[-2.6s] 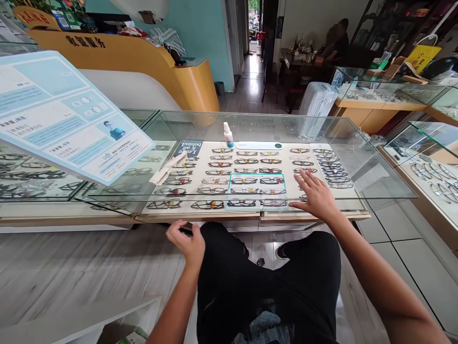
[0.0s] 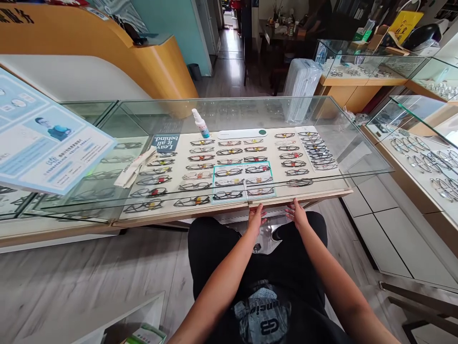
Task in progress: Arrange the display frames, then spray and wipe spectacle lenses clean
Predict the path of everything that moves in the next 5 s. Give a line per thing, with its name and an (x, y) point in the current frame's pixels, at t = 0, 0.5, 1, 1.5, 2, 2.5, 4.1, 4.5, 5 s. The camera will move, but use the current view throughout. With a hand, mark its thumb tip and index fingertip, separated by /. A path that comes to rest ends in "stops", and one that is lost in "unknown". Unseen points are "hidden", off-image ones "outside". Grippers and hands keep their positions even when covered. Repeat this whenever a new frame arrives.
wood-fronted drawer with plastic bags: (180, 216) (180, 216) (180, 216) (174, 220) (171, 237) (181, 240) stops
black eyeglasses with yellow tag: (228, 195) (228, 195) (228, 195) (228, 195) (228, 195) (228, 195) (228, 195) (227, 192) (214, 225)
left hand: (262, 202)/(260, 207) (261, 201)/(259, 205) (209, 211)/(211, 213) (209, 208)/(209, 215) (208, 232)/(208, 238) (211, 261)/(211, 266) (232, 196)/(228, 193) (229, 192)/(228, 193) (216, 222)/(215, 225)
right hand: (294, 193)/(291, 203) (292, 193)/(290, 200) (267, 220)/(264, 221) (278, 172)/(281, 160) (279, 172)/(283, 159) (279, 171)/(283, 158) (284, 166)/(285, 160) stops

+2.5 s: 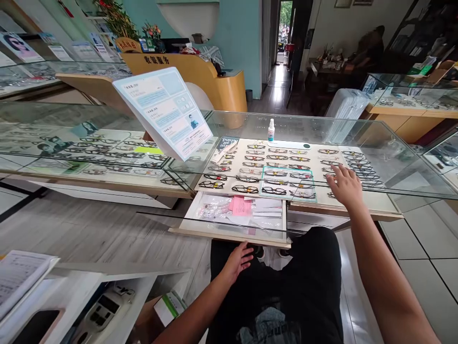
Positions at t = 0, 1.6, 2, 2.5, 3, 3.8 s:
black eyeglasses with yellow tag: (273, 190) (273, 190) (274, 188) (270, 206) (288, 172) (283, 167)
left hand: (253, 242)/(251, 247) (275, 193)/(271, 191) (274, 190)/(271, 191) (268, 207)/(265, 209) (284, 172)/(277, 176) (280, 167)/(277, 169)

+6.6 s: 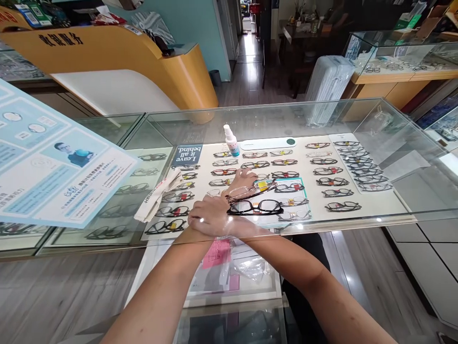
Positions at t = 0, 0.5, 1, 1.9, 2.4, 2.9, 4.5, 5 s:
small white and blue spray bottle: (232, 141) (232, 141) (232, 141) (280, 135) (373, 153) (368, 153) (373, 158) (374, 156)
dark brown eyeglasses with yellow tag: hidden hidden (257, 254) (210, 261) (254, 168) hidden (251, 173) (251, 173)
right hand: (187, 223)/(192, 225) (177, 278)/(168, 249) outside/(243, 317) (265, 127)/(268, 125) (355, 152)/(361, 155) (352, 148)/(360, 155) (356, 158)/(361, 159) (355, 158)/(360, 159)

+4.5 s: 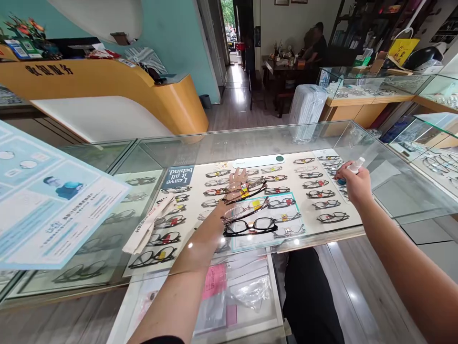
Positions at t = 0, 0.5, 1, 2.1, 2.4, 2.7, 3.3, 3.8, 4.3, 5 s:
dark brown eyeglasses with yellow tag: (245, 192) (245, 192) (245, 192) (245, 192) (245, 192) (245, 192) (245, 192) (245, 192) (250, 189) (248, 161)
dark eyeglasses with coloured tags: hidden hidden hidden (251, 159) (246, 152) (248, 151) (247, 151) (247, 149) (244, 152) (244, 152)

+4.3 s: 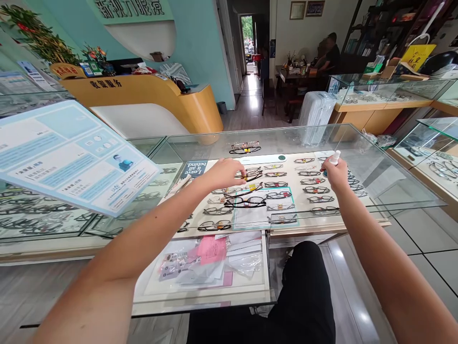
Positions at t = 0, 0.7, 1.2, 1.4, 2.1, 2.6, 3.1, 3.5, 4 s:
light blue information sign: (74, 158) (74, 158) (74, 158) (74, 158) (74, 158) (74, 158) (74, 158) (74, 158) (55, 158)
black eyeglasses with yellow tag: (245, 202) (245, 202) (245, 202) (245, 202) (247, 190) (243, 172) stops
clear pink eyeglasses: (243, 190) (243, 190) (243, 190) (243, 190) (247, 182) (245, 165) (246, 168) stops
dark brown eyeglasses with yellow tag: (247, 176) (249, 155) (248, 159) (247, 159) stops
left hand: (245, 181)/(243, 178) (244, 157)/(246, 160) (242, 160)/(244, 163) (242, 160)/(244, 161) (246, 193)/(247, 189) (243, 174)/(244, 172) (242, 175)/(241, 175) (243, 175)/(243, 172) (117, 188)/(68, 180)

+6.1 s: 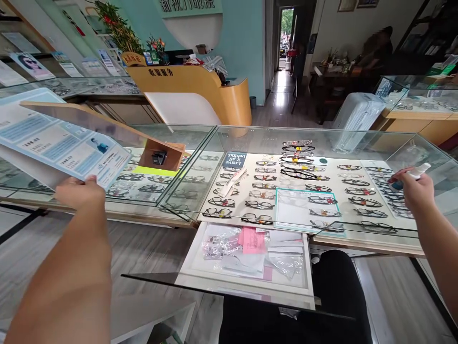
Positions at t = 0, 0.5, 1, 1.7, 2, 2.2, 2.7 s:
long cream paper packet: (233, 182) (233, 182) (229, 174) (183, 166) stops
black thick-rimmed eyeglasses: (257, 219) (257, 219) (257, 219) (257, 219) (255, 215) (255, 211) (249, 267)
right hand: (397, 177)/(398, 176) (393, 178)/(394, 176) (425, 176)/(447, 174) (258, 221)/(261, 213) (256, 217)/(260, 215) (258, 212)/(260, 212) (254, 274)/(257, 265)

